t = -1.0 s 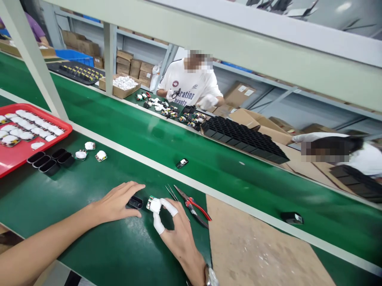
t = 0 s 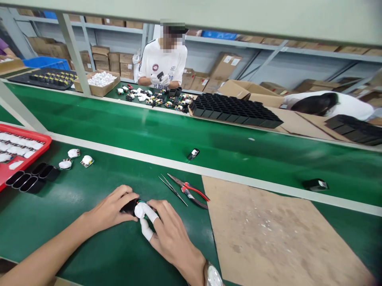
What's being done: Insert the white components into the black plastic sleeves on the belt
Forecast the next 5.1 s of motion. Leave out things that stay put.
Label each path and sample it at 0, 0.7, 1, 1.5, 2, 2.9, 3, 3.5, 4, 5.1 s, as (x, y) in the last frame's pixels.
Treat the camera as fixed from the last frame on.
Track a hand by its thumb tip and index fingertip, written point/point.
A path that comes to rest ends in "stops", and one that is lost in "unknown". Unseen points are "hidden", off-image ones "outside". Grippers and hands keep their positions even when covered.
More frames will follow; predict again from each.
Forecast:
white component with circuit board: (140, 210) (140, 211) (140, 210) (139, 209) (137, 210) (136, 210) (136, 211) (136, 210) (140, 210) (134, 203)
metal tweezers: (174, 191) (174, 191) (174, 191) (174, 191) (174, 191) (174, 191) (174, 191) (174, 191) (174, 191) (162, 199)
left hand: (136, 217)/(139, 198) (137, 217)/(141, 199) (137, 217)/(142, 198) (139, 219)/(144, 200) (137, 217)/(144, 199) (134, 214)/(137, 189) (134, 214)/(137, 191) (135, 216)/(139, 196) (135, 217)/(140, 200) (135, 211)/(137, 198)
right hand: (148, 216)/(143, 209) (150, 221)/(145, 217) (149, 220)/(144, 216) (147, 221)/(146, 219) (142, 223)/(140, 212) (138, 221)/(131, 207) (139, 221)/(132, 207) (142, 223)/(135, 208) (145, 222)/(142, 197) (165, 204)/(159, 196)

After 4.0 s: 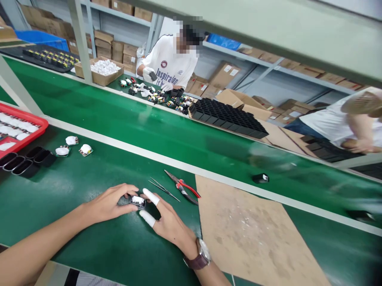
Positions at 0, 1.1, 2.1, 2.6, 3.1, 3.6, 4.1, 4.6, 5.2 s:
black plastic sleeve: (128, 202) (128, 196) (128, 198) (128, 199) (128, 199) (128, 200) (129, 199) (127, 199) (136, 198)
white component with circuit board: (138, 201) (133, 194) (134, 196) (133, 197) (134, 197) (134, 198) (138, 198) stops
metal tweezers: (165, 190) (158, 192) (146, 204) (147, 202) (148, 202) (148, 199) (159, 196) (175, 198) (167, 195)
left hand: (133, 207)/(138, 192) (133, 202)/(136, 190) (137, 209)/(142, 190) (137, 210)/(142, 190) (136, 209)/(142, 190) (136, 209)/(142, 190) (133, 204)/(134, 196) (133, 203)/(136, 197) (134, 203)/(137, 203)
right hand: (143, 212)/(142, 189) (163, 197)/(158, 189) (156, 212)/(149, 217) (157, 210)/(151, 215) (161, 212)/(153, 217) (160, 209)/(153, 215) (159, 200)/(155, 189) (146, 206)/(142, 192) (170, 199)/(165, 190)

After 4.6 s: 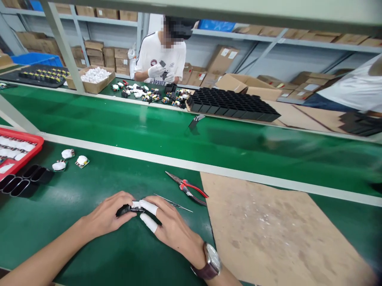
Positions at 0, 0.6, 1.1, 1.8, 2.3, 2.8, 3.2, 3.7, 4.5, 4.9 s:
black plastic sleeve: (126, 210) (135, 207) (128, 211) (127, 211) (126, 212) (126, 212) (126, 212) (133, 210) (137, 198) (117, 141)
white component with circuit board: (136, 207) (139, 206) (135, 208) (135, 209) (135, 209) (134, 210) (134, 210) (139, 210) (124, 163) (116, 138)
metal tweezers: (175, 204) (167, 201) (152, 210) (148, 208) (147, 209) (150, 211) (149, 212) (162, 193) (159, 186) (165, 184)
left hand: (133, 213)/(134, 206) (133, 214)/(136, 213) (133, 215)/(140, 206) (135, 218)/(140, 206) (134, 216)/(139, 206) (135, 217)/(140, 207) (135, 217)/(140, 207) (133, 217)/(142, 210) (128, 186)/(127, 184) (125, 138)/(123, 132)
right hand: (145, 216)/(139, 201) (171, 204)/(166, 195) (168, 221)/(161, 225) (156, 209)/(150, 210) (155, 214)/(154, 220) (160, 213)/(151, 212) (158, 216)/(156, 224) (164, 194)/(159, 187) (166, 204)/(158, 196) (179, 201)/(168, 195)

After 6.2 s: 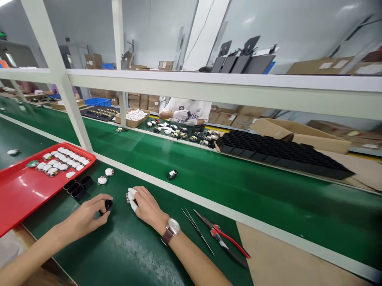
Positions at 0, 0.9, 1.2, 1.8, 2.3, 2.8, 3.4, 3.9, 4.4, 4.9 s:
metal tweezers: (198, 231) (198, 231) (198, 231) (198, 231) (198, 231) (198, 231) (198, 231) (198, 231) (198, 231) (176, 240)
black plastic sleeve: (107, 205) (153, 221) (153, 221) (156, 233) (154, 233) (156, 234) (156, 234) (156, 236) (153, 237) (153, 239)
white component with circuit board: (130, 197) (168, 226) (167, 226) (168, 235) (168, 235) (168, 235) (168, 236) (165, 235) (159, 234) (158, 239)
left hand: (108, 210)/(103, 216) (154, 240)/(156, 208) (149, 230)/(159, 208) (160, 250)/(164, 226) (161, 245)/(167, 225) (161, 245)/(168, 227) (160, 242)/(167, 226) (161, 245)/(168, 228) (159, 245)/(168, 230) (159, 260)/(162, 236)
right hand: (134, 200)/(129, 194) (172, 237)/(171, 214) (174, 234)/(171, 217) (174, 249)/(175, 225) (173, 248)/(171, 222) (173, 248)/(169, 221) (174, 250)/(170, 224) (170, 249)/(168, 227) (170, 246)/(168, 231) (186, 248)/(177, 239)

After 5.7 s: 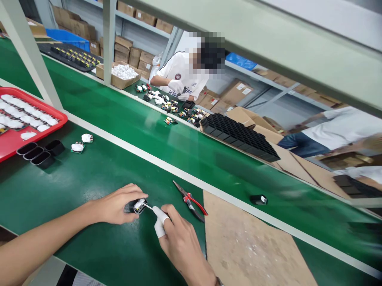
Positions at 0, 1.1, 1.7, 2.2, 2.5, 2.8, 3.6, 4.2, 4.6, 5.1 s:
metal tweezers: (153, 209) (151, 206) (168, 198) (180, 202) stops
black plastic sleeve: (134, 207) (133, 203) (138, 207) (135, 205) (139, 209) (150, 188) (149, 138) stops
white component with circuit board: (140, 206) (139, 202) (144, 207) (147, 208) (151, 210) (151, 181) (150, 136) stops
black plastic sleeve: (44, 160) (44, 160) (44, 160) (44, 160) (44, 160) (44, 160) (44, 160) (62, 172) (74, 192) (97, 193)
white component with circuit board: (77, 147) (77, 147) (77, 147) (77, 147) (77, 147) (77, 147) (77, 147) (77, 147) (73, 151) (140, 200)
left hand: (137, 216)/(150, 198) (133, 209)/(150, 194) (139, 214)/(146, 204) (138, 211)/(136, 201) (140, 214)/(144, 208) (142, 184)/(137, 185) (135, 138)/(134, 128) (60, 177)/(57, 179) (81, 197)/(75, 198) (104, 202)/(107, 183)
right hand: (167, 220)/(159, 225) (167, 217)/(159, 224) (172, 202)/(166, 194) (148, 215)/(143, 208) (152, 217)/(145, 207) (168, 204)/(165, 193) (180, 203)/(172, 193) (122, 182)/(113, 173) (75, 160)/(71, 155) (146, 206)/(139, 190)

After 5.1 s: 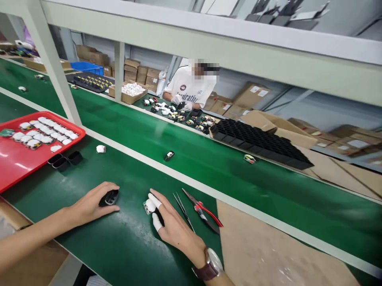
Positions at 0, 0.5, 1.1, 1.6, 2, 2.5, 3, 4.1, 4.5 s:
metal tweezers: (184, 211) (184, 211) (184, 211) (184, 211) (184, 211) (184, 211) (184, 211) (161, 208) (161, 208)
black plastic sleeve: (110, 198) (141, 195) (138, 201) (144, 208) (144, 210) (145, 211) (145, 208) (139, 205) (139, 205)
white component with circuit board: (149, 207) (154, 210) (164, 206) (154, 212) (152, 212) (150, 211) (147, 206) stops
left hand: (116, 206)/(119, 189) (146, 214)/(151, 184) (143, 216)/(151, 190) (152, 215)/(149, 201) (154, 216)/(150, 203) (154, 218)/(152, 205) (151, 218)/(154, 201) (146, 213)/(147, 206) (146, 213)/(147, 205)
right hand: (155, 212)/(148, 196) (158, 219)/(158, 199) (171, 214)/(168, 201) (159, 223)/(162, 205) (157, 221)/(157, 204) (156, 223)/(155, 209) (163, 216)/(164, 201) (172, 218)/(163, 221) (174, 217)/(167, 223)

